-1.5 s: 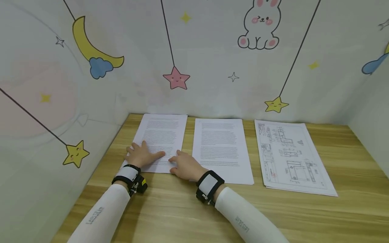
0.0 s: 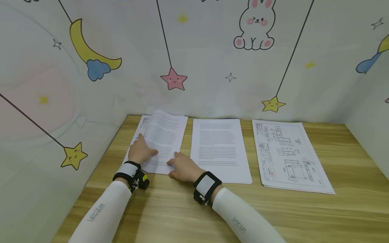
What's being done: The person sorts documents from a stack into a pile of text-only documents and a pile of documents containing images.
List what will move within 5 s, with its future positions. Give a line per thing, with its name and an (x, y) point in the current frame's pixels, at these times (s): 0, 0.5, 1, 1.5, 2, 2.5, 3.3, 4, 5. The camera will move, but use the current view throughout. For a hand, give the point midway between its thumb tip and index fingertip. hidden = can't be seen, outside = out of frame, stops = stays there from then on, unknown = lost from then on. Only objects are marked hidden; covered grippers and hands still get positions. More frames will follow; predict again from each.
printed text sheet: (163, 140) (162, 140) (163, 137) (182, 131) (202, 130) (223, 128) (225, 136) (222, 147) (219, 149)
left hand: (146, 142) (150, 143) (152, 139) (170, 135) (186, 134) (195, 131) (201, 135) (197, 146) (189, 143)
right hand: (166, 168) (166, 160) (181, 138) (196, 130) (210, 131) (233, 129) (243, 135) (237, 142) (237, 143)

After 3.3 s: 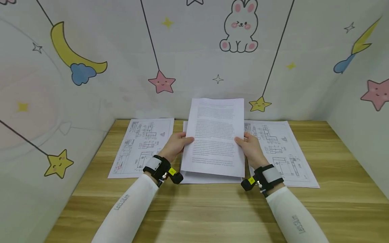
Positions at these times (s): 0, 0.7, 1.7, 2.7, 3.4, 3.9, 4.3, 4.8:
printed text sheet: (215, 137) (212, 147) (209, 150) stops
technical drawing sheets: (143, 146) (143, 146) (143, 146) (146, 145) (145, 146) (145, 146) (143, 150) (140, 158)
left hand: (191, 137) (188, 147) (179, 145) (139, 147) (131, 149) (125, 150) (117, 152) (113, 153)
right hand: (232, 135) (227, 142) (227, 144) (200, 148) (172, 156) (171, 159) stops

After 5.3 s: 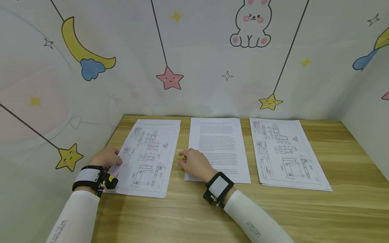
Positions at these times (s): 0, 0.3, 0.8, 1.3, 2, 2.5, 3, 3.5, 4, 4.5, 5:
technical drawing sheets: (146, 158) (146, 158) (146, 158) (147, 158) (147, 159) (148, 152) (156, 144) (172, 145) (179, 145) (175, 146) (163, 144)
left hand: (120, 159) (122, 151) (133, 158) (134, 157) (124, 153) (127, 141) (136, 134) (150, 134) (138, 122) (146, 124) (144, 125)
right hand: (176, 157) (175, 158) (168, 161) (160, 177) (161, 178) (168, 159) (183, 136) (188, 138) (196, 137) (191, 138) (182, 137)

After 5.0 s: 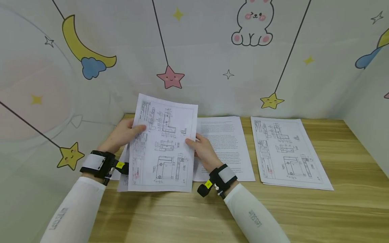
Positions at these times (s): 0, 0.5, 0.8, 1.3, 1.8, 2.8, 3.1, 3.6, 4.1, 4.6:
technical drawing sheets: (164, 143) (158, 127) (172, 128) (187, 136) (201, 138) (237, 138) (249, 139) (271, 138) (287, 144) (286, 149)
left hand: (144, 124) (137, 108) (149, 108) (166, 116) (180, 127) (214, 131) (225, 133) (241, 143) (257, 154) (257, 156)
right hand: (183, 136) (190, 131) (194, 129) (203, 131) (216, 133) (251, 133) (265, 133) (287, 130) (302, 135) (302, 141)

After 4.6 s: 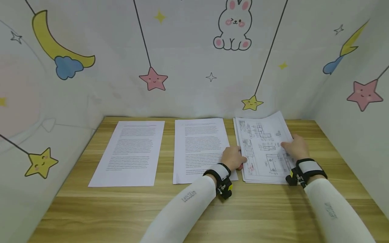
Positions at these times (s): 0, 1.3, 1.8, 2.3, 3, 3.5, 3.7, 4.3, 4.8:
printed text sheet: (130, 152) (130, 152) (130, 152) (130, 152) (131, 152) (131, 153) (132, 152) (138, 149) (136, 147)
left hand: (239, 156) (199, 136) (162, 131) (127, 135) (114, 149) (116, 149) (116, 149) (130, 146) (130, 144)
right hand: (280, 140) (236, 136) (199, 140) (170, 145) (146, 166) (144, 171) (144, 171) (144, 170) (148, 159)

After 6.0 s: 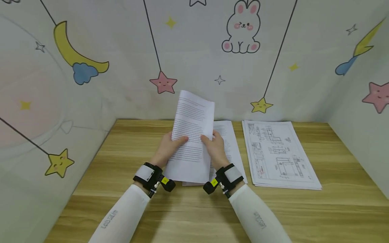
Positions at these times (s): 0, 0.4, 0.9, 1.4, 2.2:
printed text sheet: (192, 138) (206, 134) (215, 134) (215, 143) (212, 151)
left hand: (184, 135) (192, 132) (192, 130) (194, 137) (189, 146)
right hand: (200, 132) (215, 129) (232, 127) (232, 134) (228, 141)

